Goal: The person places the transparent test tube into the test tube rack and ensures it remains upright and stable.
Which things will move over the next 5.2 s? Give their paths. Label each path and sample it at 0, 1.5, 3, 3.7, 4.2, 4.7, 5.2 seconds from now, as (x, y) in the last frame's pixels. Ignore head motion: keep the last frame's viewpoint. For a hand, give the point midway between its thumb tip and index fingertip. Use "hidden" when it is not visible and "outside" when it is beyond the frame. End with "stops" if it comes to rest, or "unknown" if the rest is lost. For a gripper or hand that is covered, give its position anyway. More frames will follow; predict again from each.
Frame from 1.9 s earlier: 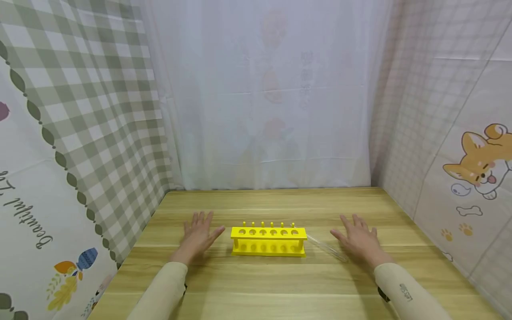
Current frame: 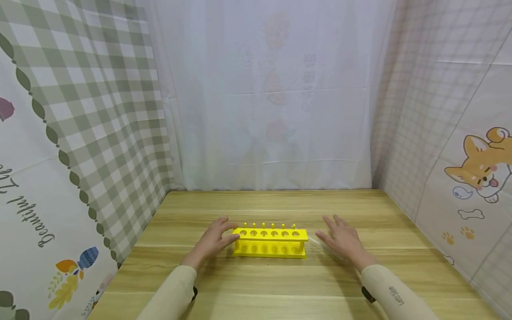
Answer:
transparent test tube: (328, 249) (323, 247) (323, 230) (319, 215) (314, 204) (304, 199) (299, 199)
right hand: (327, 226) (318, 242) (323, 218) (319, 205) (318, 199) (308, 200) (302, 204)

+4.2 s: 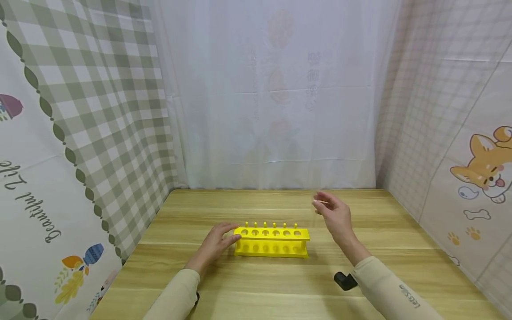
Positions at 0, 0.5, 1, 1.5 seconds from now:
transparent test tube: (318, 204) (308, 198) (302, 198) (300, 210)
right hand: (321, 198) (311, 199) (305, 203) (304, 213)

